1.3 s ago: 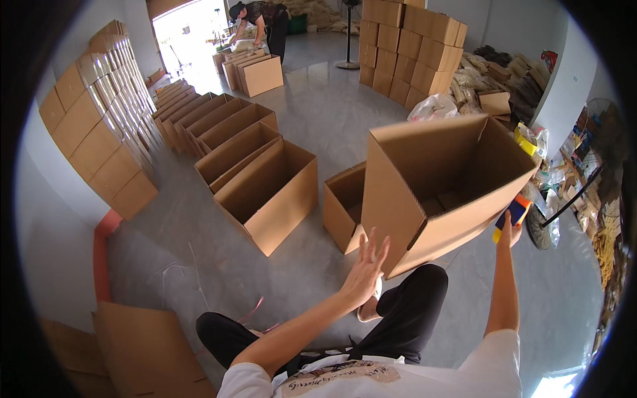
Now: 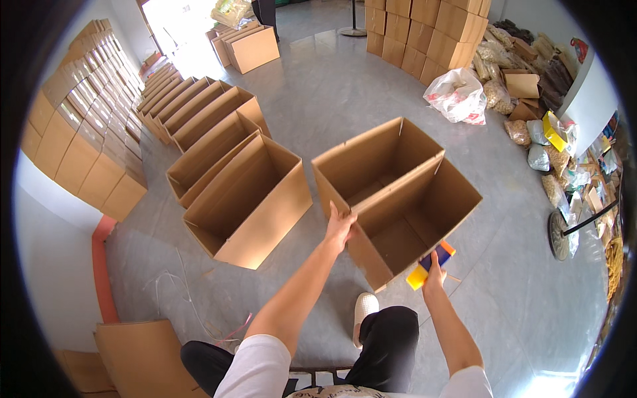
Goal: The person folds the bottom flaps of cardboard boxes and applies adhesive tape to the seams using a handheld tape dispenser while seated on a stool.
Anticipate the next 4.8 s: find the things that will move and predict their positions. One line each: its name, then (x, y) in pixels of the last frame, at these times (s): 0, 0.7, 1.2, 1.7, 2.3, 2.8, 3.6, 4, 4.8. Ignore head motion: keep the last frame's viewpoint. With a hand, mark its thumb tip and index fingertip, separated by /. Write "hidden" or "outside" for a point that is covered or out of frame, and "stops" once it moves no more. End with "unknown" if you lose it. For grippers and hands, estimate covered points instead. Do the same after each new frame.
open brown cardboard box: (413, 221) (383, 161) stops
brown cardboard box with folding flaps: hidden (148, 380) (153, 383) (150, 387) (145, 366) (233, 346) (252, 330) (252, 356) (256, 347)
blue, orange and yellow tape dispenser: (431, 264) (417, 266) (323, 302) (287, 339) (314, 328) (300, 346) (376, 324) (319, 363) (343, 375)
left hand: (358, 213)/(331, 206) (173, 334)/(151, 328) (158, 397)/(141, 397) (157, 392)/(147, 391) (143, 364)/(142, 362) (236, 328)/(236, 325) (184, 323)/(184, 302) (216, 342)/(215, 314) (230, 376)/(229, 348)
right hand: (434, 250)/(432, 254) (429, 258)/(420, 254) (342, 302)/(335, 285) (291, 338)/(287, 326) (312, 339)/(322, 322) (301, 372)/(315, 340) (365, 333)/(375, 324) (325, 386)/(327, 365) (346, 392)/(351, 369)

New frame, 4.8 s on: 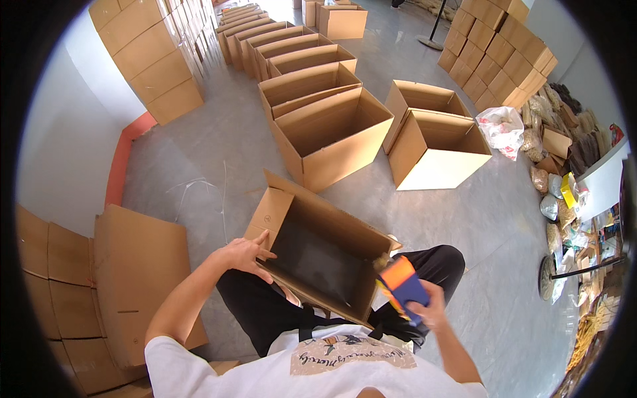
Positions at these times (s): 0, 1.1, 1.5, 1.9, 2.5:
brown cardboard box with folding flaps: (320, 251) (309, 255) (313, 258) (304, 255) (301, 252)
blue, orange and yellow tape dispenser: (403, 288) (352, 239) (300, 222) (291, 234) (288, 230)
left hand: (270, 284)/(273, 256) (269, 212)/(263, 206) (269, 218)/(267, 210) (266, 214)/(264, 208) (262, 205)/(261, 207)
right hand: (405, 304)/(408, 285) (350, 246)/(354, 242) (307, 221)/(306, 222) (297, 232)/(300, 234) (292, 236)/(297, 235)

